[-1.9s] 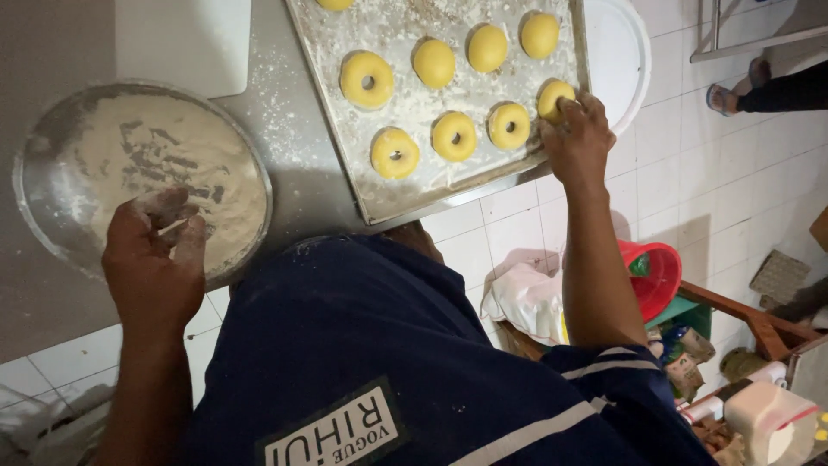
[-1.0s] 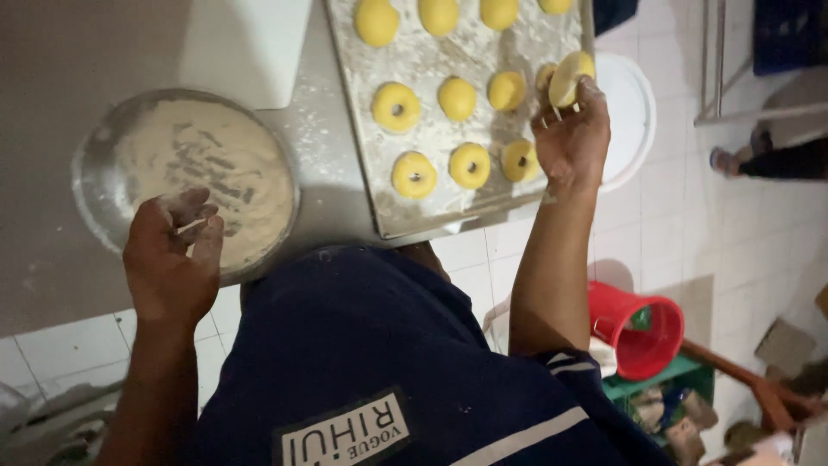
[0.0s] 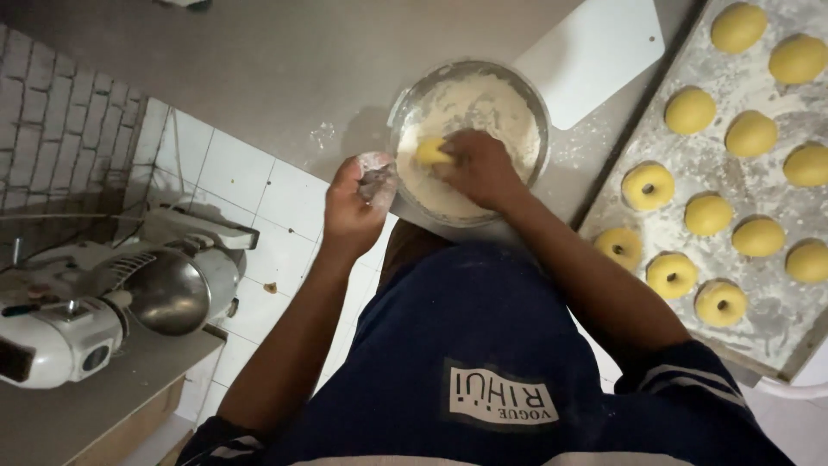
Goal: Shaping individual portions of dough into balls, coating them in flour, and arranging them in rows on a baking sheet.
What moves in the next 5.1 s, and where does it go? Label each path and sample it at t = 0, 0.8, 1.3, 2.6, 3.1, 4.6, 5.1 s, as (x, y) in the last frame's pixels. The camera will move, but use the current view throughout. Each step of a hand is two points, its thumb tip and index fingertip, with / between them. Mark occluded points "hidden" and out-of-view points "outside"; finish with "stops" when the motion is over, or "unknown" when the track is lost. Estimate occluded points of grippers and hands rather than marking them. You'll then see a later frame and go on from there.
yellow dough piece: (433, 151) (479, 148) (501, 162) (488, 199) (489, 200) (512, 197) (508, 199)
left hand: (390, 178)/(379, 159) (461, 139)/(485, 113) (508, 191)/(507, 151) (482, 179)/(474, 178) (482, 174)/(475, 173) (511, 183)/(508, 172) (496, 182)/(483, 191)
right hand: (436, 169)/(441, 147) (503, 181)/(493, 164) (540, 193)/(528, 174) (487, 214)/(508, 187) (475, 217)/(504, 197) (492, 205)/(521, 184) (508, 199)/(527, 181)

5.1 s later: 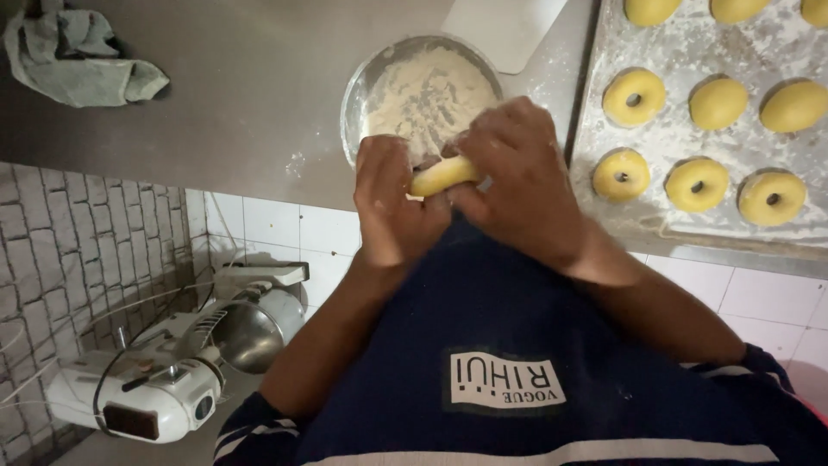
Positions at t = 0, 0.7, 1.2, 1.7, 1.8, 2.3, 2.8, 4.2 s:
yellow dough piece: (444, 175) (438, 154) (453, 161) (446, 163) (448, 164) (456, 156) (442, 159) (449, 156)
left hand: (426, 163)/(417, 176) (423, 162)/(422, 143) (445, 167)/(429, 140) (425, 162)/(427, 147) (424, 171)/(422, 152) (434, 146)/(439, 121) (431, 164)/(430, 142) (437, 168)/(424, 127)
right hand: (444, 175)/(456, 150) (448, 171)/(450, 151) (445, 180)/(457, 130) (464, 174)/(462, 140) (458, 162)/(461, 132) (473, 170)/(474, 150) (454, 182)/(462, 149) (455, 172)/(462, 150)

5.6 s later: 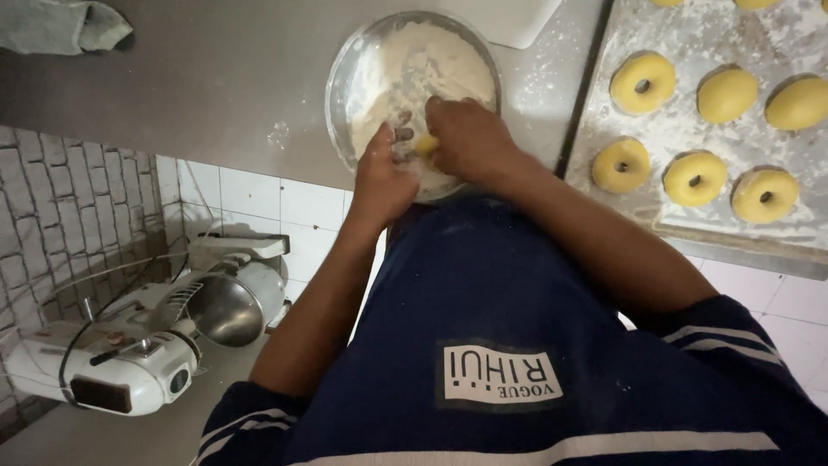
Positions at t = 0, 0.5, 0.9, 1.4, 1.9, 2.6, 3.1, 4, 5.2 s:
yellow dough piece: (428, 145) (435, 131) (444, 114) (740, 168) outside stops
left hand: (421, 162)/(406, 116) (440, 140)/(408, 103) (432, 127)/(423, 89) (437, 144)/(436, 118) (442, 144)/(439, 117) (446, 150)/(439, 129) (435, 153)/(427, 133) (428, 145)/(420, 127) (400, 143)/(393, 120)
right hand: (438, 159)/(435, 129) (432, 147)/(437, 124) (450, 135)/(446, 120) (734, 177)/(751, 154) outside (825, 249)/outside (813, 239)/outside outside (710, 150)/(752, 105)

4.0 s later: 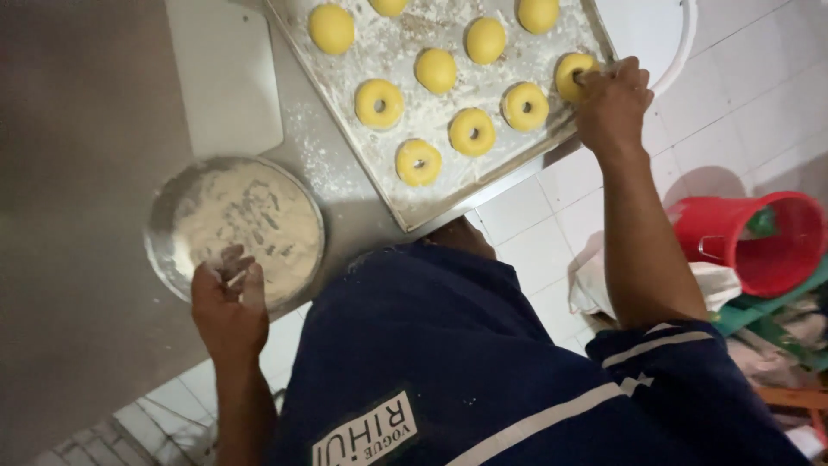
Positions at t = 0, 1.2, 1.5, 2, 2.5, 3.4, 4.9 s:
yellow dough piece: (435, 70) (435, 70) (435, 70) (432, 74) (432, 91) (247, 268) (178, 307)
left hand: (252, 267)/(237, 259) (226, 284)/(208, 273) (226, 287)/(211, 273) (232, 284)/(215, 270) (212, 299)/(193, 290) (204, 342)/(178, 342) (117, 359)/(163, 300)
right hand: (594, 97)/(584, 76) (460, 110)/(450, 68) (446, 104)/(438, 67) (435, 102)/(439, 84) (425, 89)/(434, 86) (266, 276)/(252, 261) (242, 269)/(218, 281)

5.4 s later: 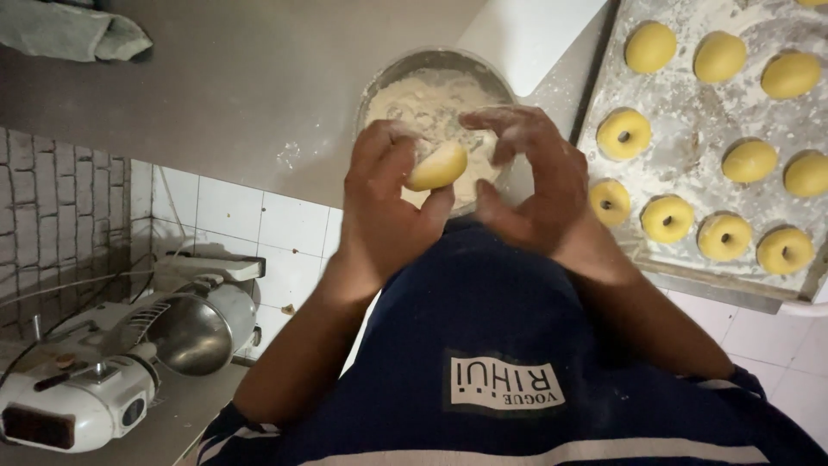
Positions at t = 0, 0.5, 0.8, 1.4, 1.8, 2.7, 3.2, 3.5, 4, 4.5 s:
yellow dough piece: (436, 167) (470, 179) (459, 178) (451, 178) (465, 176) (452, 174) (455, 178) (462, 189) (452, 183) (432, 166)
left hand: (434, 180)/(424, 164) (453, 180)/(445, 175) (450, 164)/(440, 160) (446, 166)/(432, 172) (443, 173)/(438, 177) (438, 167)/(450, 149) (449, 162)/(443, 156) (461, 161)/(433, 180) (438, 172)/(445, 170) (426, 170)/(418, 151)
right hand: (480, 179)/(494, 168) (457, 202)/(477, 171) (447, 189)/(469, 177) (452, 189)/(459, 154) (453, 178)/(471, 128) (448, 196)/(459, 169) (449, 202)/(465, 180) (448, 211)/(465, 188) (432, 203)/(452, 156) (439, 175)/(446, 154)

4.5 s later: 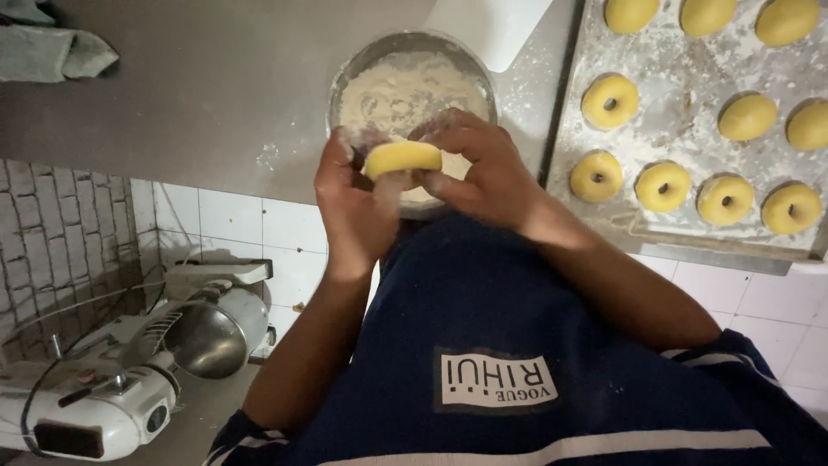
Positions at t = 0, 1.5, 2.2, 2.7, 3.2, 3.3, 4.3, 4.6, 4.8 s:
yellow dough piece: (402, 159) (423, 150) (411, 171) (423, 171) (437, 171) (439, 171) (678, 112) stops
left hand: (399, 163)/(387, 145) (429, 162)/(398, 139) (395, 171)/(371, 149) (392, 162)/(371, 134) (389, 161)/(379, 140) (389, 163)/(380, 142) (383, 161)/(375, 144) (380, 157)/(374, 139) (386, 159)/(380, 139)
right hand: (411, 167)/(416, 145) (440, 166)/(438, 131) (423, 182)/(416, 151) (429, 191)/(418, 171) (445, 174)/(429, 158) (456, 175)/(434, 154) (674, 123)/(684, 99) (719, 133)/(736, 100) (685, 158)/(684, 151)

